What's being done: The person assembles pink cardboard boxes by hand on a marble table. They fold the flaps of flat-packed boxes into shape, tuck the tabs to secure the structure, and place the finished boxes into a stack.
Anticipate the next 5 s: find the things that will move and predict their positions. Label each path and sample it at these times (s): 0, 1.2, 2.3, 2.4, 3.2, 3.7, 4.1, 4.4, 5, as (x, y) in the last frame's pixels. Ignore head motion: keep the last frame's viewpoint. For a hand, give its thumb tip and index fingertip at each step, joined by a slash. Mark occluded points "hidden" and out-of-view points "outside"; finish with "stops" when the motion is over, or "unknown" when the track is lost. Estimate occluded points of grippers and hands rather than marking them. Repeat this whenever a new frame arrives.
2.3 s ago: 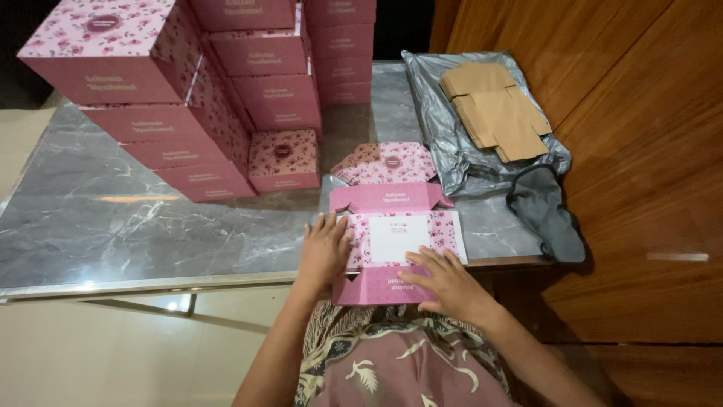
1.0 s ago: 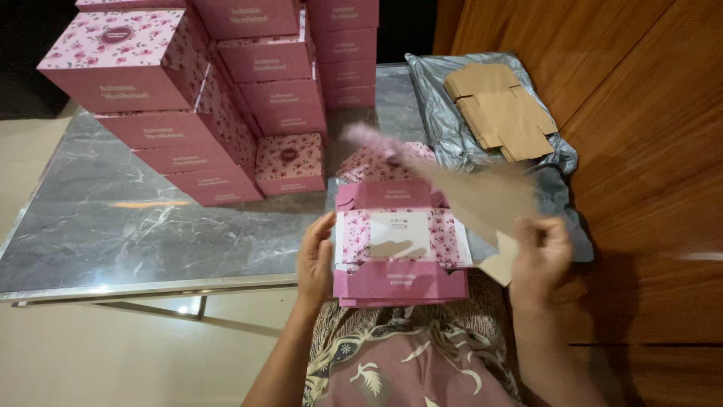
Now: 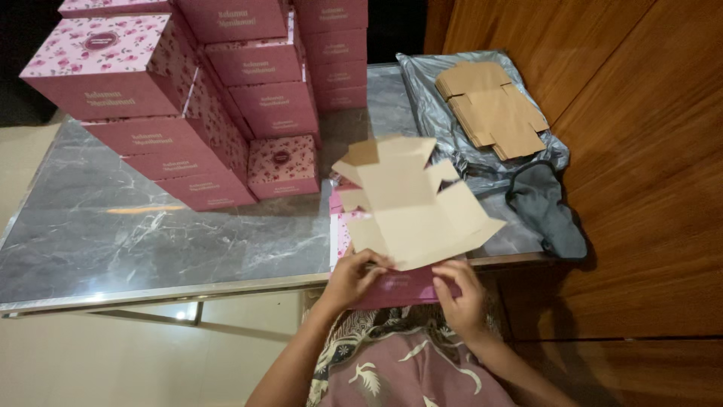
pink floral cardboard box: (409, 207) (385, 213) (397, 222) (394, 223) (397, 224) (401, 228) (402, 227) (401, 234) (403, 255)
left hand: (386, 270)/(387, 266) (355, 291)/(335, 234) (357, 223)/(337, 190) (356, 223)/(338, 192) (357, 227)/(343, 194) (343, 270)/(347, 271) (348, 276)/(354, 273) (349, 275)/(356, 270) (352, 288)/(358, 280)
right hand: (437, 274)/(439, 268) (427, 279)/(442, 232) (453, 220)/(487, 182) (436, 225)/(446, 194) (428, 260)/(453, 219) (458, 199)/(461, 179) (409, 181)/(407, 149) (414, 176)/(412, 169) (403, 247)/(385, 229)

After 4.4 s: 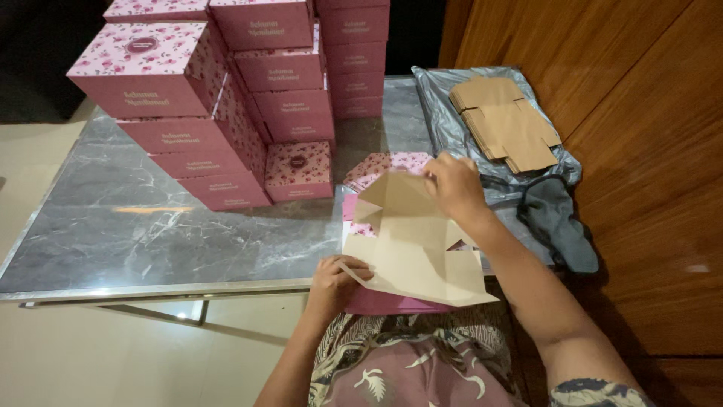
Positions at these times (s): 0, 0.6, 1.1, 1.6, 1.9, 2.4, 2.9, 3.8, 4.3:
pink floral cardboard box: (411, 241) (412, 262) (409, 255) (390, 223) (396, 221) (403, 222) (406, 222) (426, 212) (421, 211)
left hand: (360, 278)/(367, 273) (362, 292)/(368, 284) (360, 296)/(360, 290) (359, 272)/(358, 268) (345, 260)/(306, 239) (387, 250)/(370, 211) (395, 243)/(397, 217) (421, 226)/(411, 224) (420, 226)/(413, 230)
right hand: (427, 185)/(425, 177) (413, 254)/(397, 235) (420, 184)/(408, 173) (462, 181)/(467, 161) (482, 218)/(480, 203) (444, 253)/(458, 209) (431, 261)/(440, 223) (472, 270)/(477, 261) (459, 249)/(469, 244)

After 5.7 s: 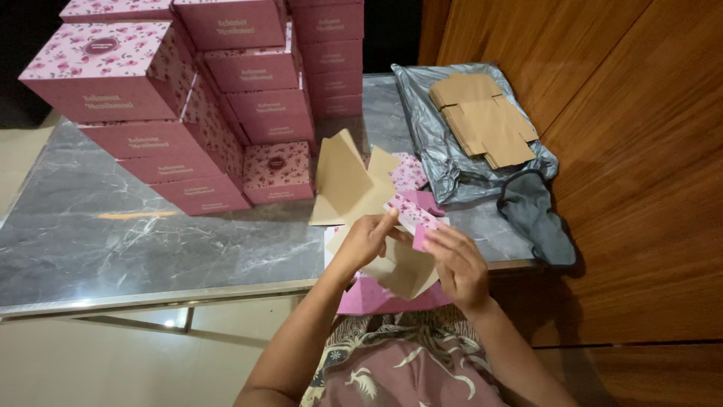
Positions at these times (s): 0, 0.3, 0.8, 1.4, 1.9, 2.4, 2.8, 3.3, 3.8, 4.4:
pink floral cardboard box: (382, 215) (381, 213) (384, 193) (425, 203) (417, 209) (423, 205) (423, 197) (421, 197) (421, 197) (424, 222)
left hand: (393, 214)/(401, 233) (393, 216)/(396, 239) (433, 230)/(436, 225) (412, 235)/(410, 227) (406, 244)/(416, 218) (408, 238)/(425, 192) (415, 237)/(413, 216) (415, 243)/(417, 223) (416, 242)/(416, 226) (362, 202)/(385, 193)
right hand: (438, 250)/(429, 242) (431, 253)/(425, 246) (432, 247)/(434, 223) (469, 220)/(472, 200) (446, 241)/(449, 218) (454, 226)/(462, 207) (445, 228)/(455, 216) (436, 235)/(441, 225) (429, 238)/(432, 224) (418, 253)/(423, 230)

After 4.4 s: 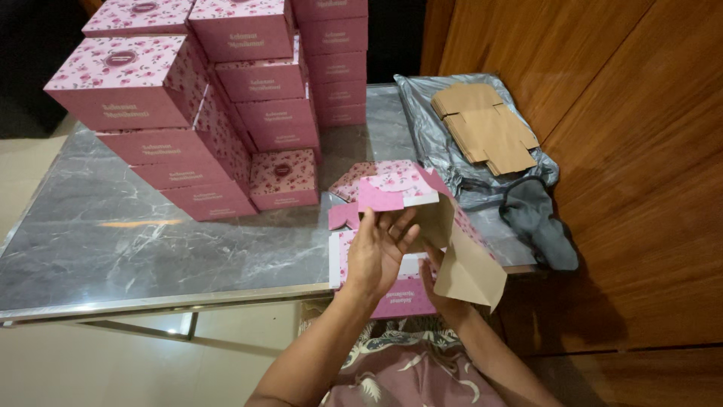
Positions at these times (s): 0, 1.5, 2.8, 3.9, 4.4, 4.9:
pink floral cardboard box: (427, 228) (411, 202) (393, 239) (382, 227) stops
left hand: (366, 209)/(388, 200) (399, 223)/(419, 242) (365, 268)/(340, 201) (357, 236)/(353, 225) (350, 231)/(351, 239) (351, 231)/(352, 230)
right hand: (421, 260)/(426, 237) (441, 221)/(443, 219) (438, 272)/(426, 269) (418, 234)/(432, 198) (413, 238)/(426, 205) (415, 237)/(420, 212)

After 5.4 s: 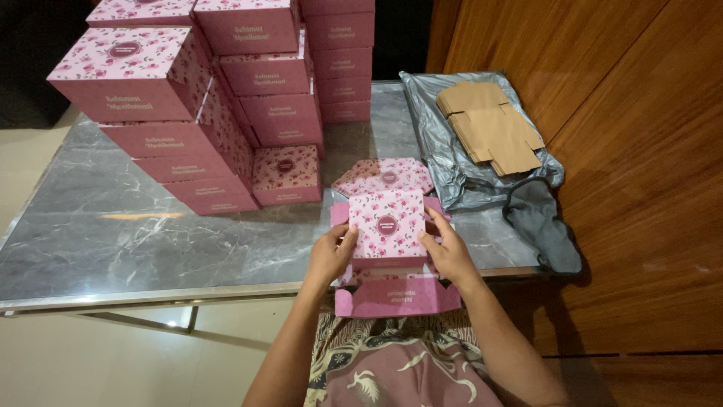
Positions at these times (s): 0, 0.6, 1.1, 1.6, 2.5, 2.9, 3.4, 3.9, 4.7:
pink floral cardboard box: (386, 228) (387, 233) (383, 233) (386, 227) (386, 227) (387, 227) (392, 238) (378, 239) (293, 162)
left hand: (355, 230)/(352, 228) (363, 260)/(344, 213) (355, 261)/(339, 210) (355, 234)/(347, 197) (357, 241)/(349, 196) (361, 238)/(348, 199) (363, 235)/(355, 204) (348, 222)/(347, 207) (268, 208)/(261, 192)
right hand: (420, 234)/(425, 208) (420, 259)/(437, 241) (424, 259)/(439, 233) (419, 239)/(423, 219) (412, 235)/(419, 208) (413, 244)/(420, 209) (424, 243)/(423, 216) (408, 237)/(413, 210) (322, 163)/(330, 157)

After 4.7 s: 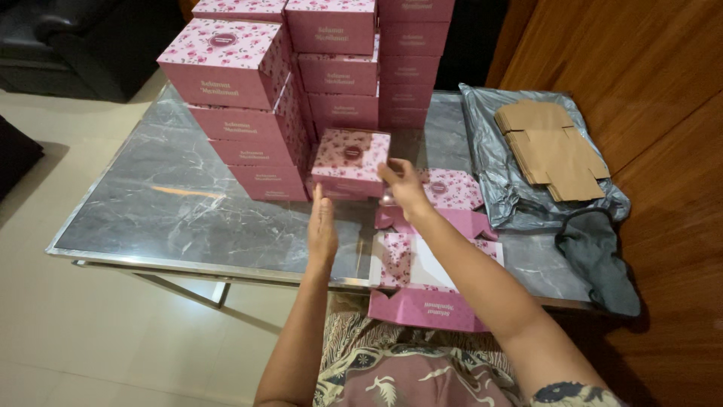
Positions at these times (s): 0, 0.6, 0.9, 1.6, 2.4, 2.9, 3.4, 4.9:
pink floral cardboard box: (436, 245) (436, 245) (436, 245) (436, 245) (443, 252) (434, 260) (559, 214) (447, 238)
left hand: (325, 202)/(319, 186) (327, 196)/(323, 181) (378, 235)/(376, 219) (402, 271)/(407, 253) (398, 266)/(404, 252) (380, 253)/(379, 228) (422, 289)/(425, 243) (396, 308)/(406, 265)
right hand: (381, 166)/(387, 162) (380, 168)/(376, 164) (405, 228)/(405, 207) (454, 344)/(437, 299) (464, 321)/(462, 314) (491, 296)/(496, 296) (566, 272)/(575, 261) (466, 305)/(465, 299)

